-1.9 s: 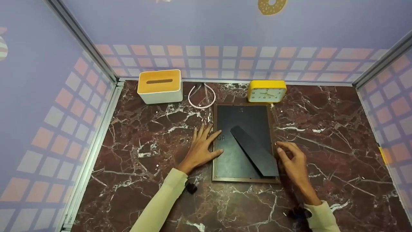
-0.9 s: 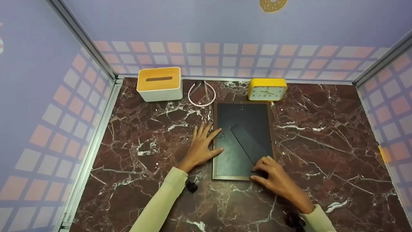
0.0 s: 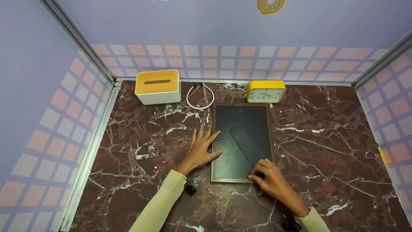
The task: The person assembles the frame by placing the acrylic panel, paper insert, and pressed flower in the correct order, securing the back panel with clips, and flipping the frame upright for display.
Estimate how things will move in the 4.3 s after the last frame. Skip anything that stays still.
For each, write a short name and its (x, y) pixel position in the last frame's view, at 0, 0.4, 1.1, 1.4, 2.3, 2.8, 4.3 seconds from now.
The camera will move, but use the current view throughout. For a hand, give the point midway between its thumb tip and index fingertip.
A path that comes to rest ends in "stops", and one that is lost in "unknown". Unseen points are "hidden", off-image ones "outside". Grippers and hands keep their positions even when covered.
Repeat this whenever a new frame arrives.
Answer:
right hand: (247, 174) (248, 173) (249, 166) (257, 159) (268, 139) (267, 138) (267, 135)

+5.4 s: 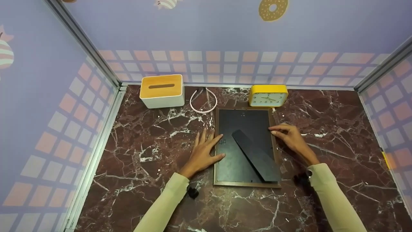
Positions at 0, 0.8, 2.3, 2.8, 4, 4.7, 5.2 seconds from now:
left hand: (222, 142) (222, 141) (213, 138) (214, 138) (215, 137) (216, 138) (218, 140)

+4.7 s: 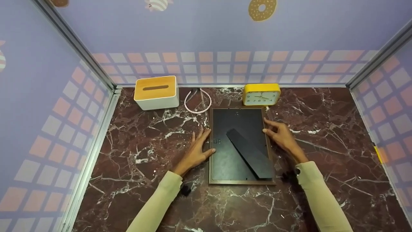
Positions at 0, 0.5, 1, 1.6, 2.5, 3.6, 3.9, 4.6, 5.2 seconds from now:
right hand: (261, 122) (261, 121) (252, 116) (237, 111) (227, 111) (226, 112) (226, 112) (233, 114) (238, 132)

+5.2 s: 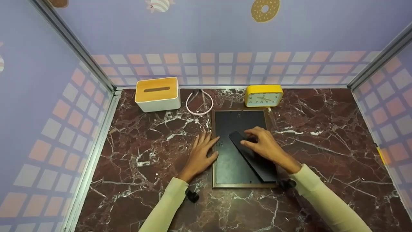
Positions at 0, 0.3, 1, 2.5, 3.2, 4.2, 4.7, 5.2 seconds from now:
brown wooden picture frame: (243, 148) (243, 148) (243, 148) (243, 135) (248, 120) (245, 113) (251, 119) (258, 124)
right hand: (240, 135) (245, 144) (251, 153) (257, 147) (262, 147) (261, 141) (265, 143) (267, 147)

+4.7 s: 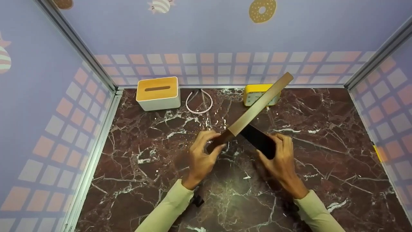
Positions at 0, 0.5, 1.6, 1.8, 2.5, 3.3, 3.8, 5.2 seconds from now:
brown wooden picture frame: (248, 116) (256, 121) (258, 124) (257, 124) (257, 123) (259, 120) (257, 119) (250, 125)
left hand: (220, 136) (227, 142) (237, 146) (238, 147) (239, 147) (233, 143) (216, 132) (210, 116)
right hand: (262, 140) (265, 144) (278, 140) (279, 139) (273, 137) (281, 136) (291, 131) (303, 115)

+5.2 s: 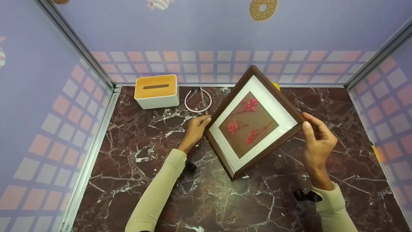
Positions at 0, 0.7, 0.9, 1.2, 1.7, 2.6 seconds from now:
left hand: (209, 115) (201, 126) (201, 127) (200, 131) (202, 144) (201, 145)
right hand: (303, 115) (284, 130) (275, 142) (276, 136) (279, 125) (277, 126)

